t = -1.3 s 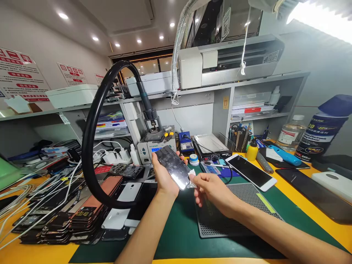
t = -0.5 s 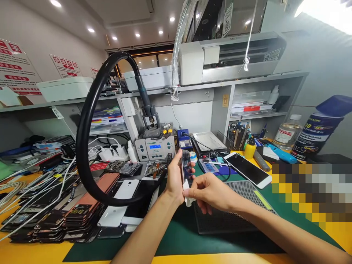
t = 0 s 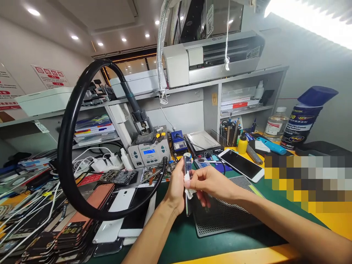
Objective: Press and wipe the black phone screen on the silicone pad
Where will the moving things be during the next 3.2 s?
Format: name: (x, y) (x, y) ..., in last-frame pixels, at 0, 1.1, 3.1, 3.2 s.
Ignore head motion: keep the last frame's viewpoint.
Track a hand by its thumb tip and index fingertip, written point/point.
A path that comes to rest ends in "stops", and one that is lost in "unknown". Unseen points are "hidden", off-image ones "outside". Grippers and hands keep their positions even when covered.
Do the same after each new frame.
black smartphone: (187, 183) (193, 189) (187, 191) (188, 191)
small white wiping cloth: (189, 186) (200, 165) (195, 168) (196, 170)
left hand: (186, 157)/(197, 164) (198, 159)/(208, 174) (188, 159)/(197, 167) (194, 163)/(197, 168)
right hand: (184, 183)/(198, 191) (198, 154)/(203, 170) (196, 164)/(199, 168) (199, 168)/(198, 169)

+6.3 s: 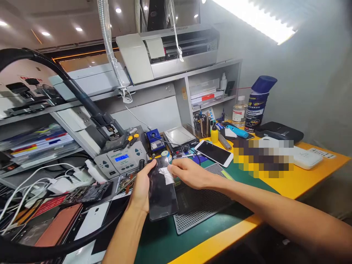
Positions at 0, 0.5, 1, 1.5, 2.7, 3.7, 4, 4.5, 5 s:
black smartphone: hidden (164, 192) (152, 178) (149, 176) (141, 174) (164, 185) (164, 190) (161, 191) (166, 197)
small white wiping cloth: (167, 175) (169, 168) (164, 190) (164, 185) (160, 180) (169, 164) (174, 161) (170, 161) (170, 163)
right hand: (169, 167)/(178, 175) (170, 162)/(179, 171) (164, 183)/(176, 192) (163, 180)/(174, 189) (161, 179)/(169, 189) (169, 160)/(177, 171) (174, 157)/(183, 164) (170, 160)/(174, 165) (168, 162)/(168, 164)

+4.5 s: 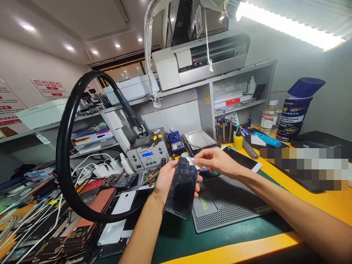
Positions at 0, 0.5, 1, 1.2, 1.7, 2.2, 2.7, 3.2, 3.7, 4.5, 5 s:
black smartphone: (183, 188) (188, 194) (188, 192) (185, 192) (185, 192) (184, 179) (184, 189) (191, 190) (184, 188) (187, 192) (182, 189)
small white wiping cloth: (193, 162) (192, 164) (196, 164) (192, 165) (183, 171) (174, 204) (181, 174) (192, 161) (195, 161) stops
left hand: (180, 161)/(200, 172) (188, 165)/(207, 179) (189, 168)/(206, 177) (190, 168)/(200, 176) (189, 164)/(196, 171) (184, 162)/(193, 168) (186, 162)/(196, 165) (195, 164)/(204, 170) (189, 163)/(199, 166) (196, 168)/(205, 182) (191, 166)/(199, 177)
right hand: (193, 161)/(195, 166) (191, 162)/(190, 165) (193, 162)/(192, 164) (192, 163)/(192, 164) (187, 173)/(184, 174) (177, 202)/(175, 206) (183, 173)/(181, 175) (192, 158)/(189, 160) (194, 159)/(194, 162) (193, 163)/(195, 165) (194, 161)/(198, 166)

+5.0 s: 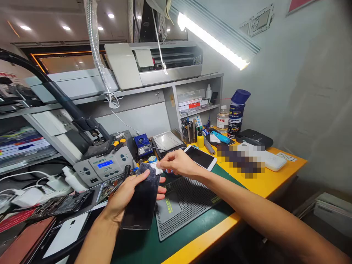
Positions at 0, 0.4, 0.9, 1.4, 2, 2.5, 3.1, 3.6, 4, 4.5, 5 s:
black smartphone: (142, 198) (141, 195) (137, 187) (134, 183) (136, 184) (134, 184) (131, 183) (137, 183) (151, 188) (148, 199) (149, 206)
small white wiping cloth: (156, 168) (153, 167) (145, 187) (143, 187) (139, 195) (127, 208) (142, 191) (144, 180) (151, 162) (153, 164) (151, 167)
left hand: (153, 170)/(162, 180) (147, 169)/(155, 172) (137, 165)/(146, 163) (126, 165)/(140, 163) (129, 169)/(139, 165) unknown
right hand: (156, 166)/(160, 169) (151, 171)/(162, 171) (145, 191)/(156, 191) (143, 188)/(150, 189) (143, 198)/(146, 200) (132, 213)/(131, 214) (145, 193)/(151, 194) (145, 183)/(154, 184) (149, 166)/(156, 167) (155, 165)/(156, 165) (150, 169)/(149, 169)

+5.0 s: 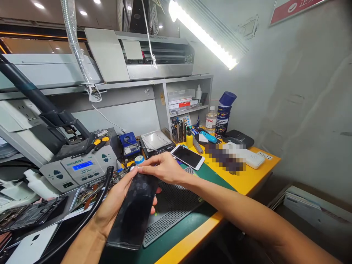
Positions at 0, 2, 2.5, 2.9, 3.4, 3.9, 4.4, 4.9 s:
black smartphone: (134, 210) hidden (118, 187) (122, 187) (123, 187) (132, 204) (140, 198) (140, 198)
small white wiping cloth: (137, 168) (127, 184) (125, 204) (118, 216) (115, 219) (126, 181) (138, 162) (141, 163)
right hand: (137, 170)/(136, 169) (135, 188)/(128, 190) (130, 208)/(125, 213) (123, 219)/(116, 223) (118, 218)/(118, 222) (127, 181)/(125, 181) (139, 163)/(137, 163) (141, 162)/(140, 164)

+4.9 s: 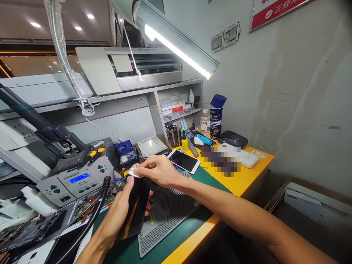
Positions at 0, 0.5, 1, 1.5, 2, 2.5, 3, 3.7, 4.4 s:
black smartphone: (135, 207) (127, 207) (122, 208) (122, 211) (119, 214) (115, 215) (115, 210) (115, 203) (117, 203)
small white wiping cloth: (134, 172) (134, 172) (136, 169) (133, 173) (130, 177) (128, 181) (123, 197) (115, 222) (103, 239)
left hand: (137, 177)/(150, 190) (121, 181)/(144, 191) (118, 185)/(140, 190) (118, 187)/(136, 185) (117, 191)/(131, 186) (113, 194)/(127, 188) (111, 189)/(125, 175) (102, 188)/(123, 180) (101, 190)/(119, 189)
right hand: (135, 170)/(134, 172) (135, 172)/(133, 174) (135, 168)/(136, 171) (133, 174)/(131, 175) (136, 179)/(129, 177) (131, 187)/(126, 185) (128, 202)/(120, 203) (118, 229)/(113, 234) (104, 251)/(108, 253)

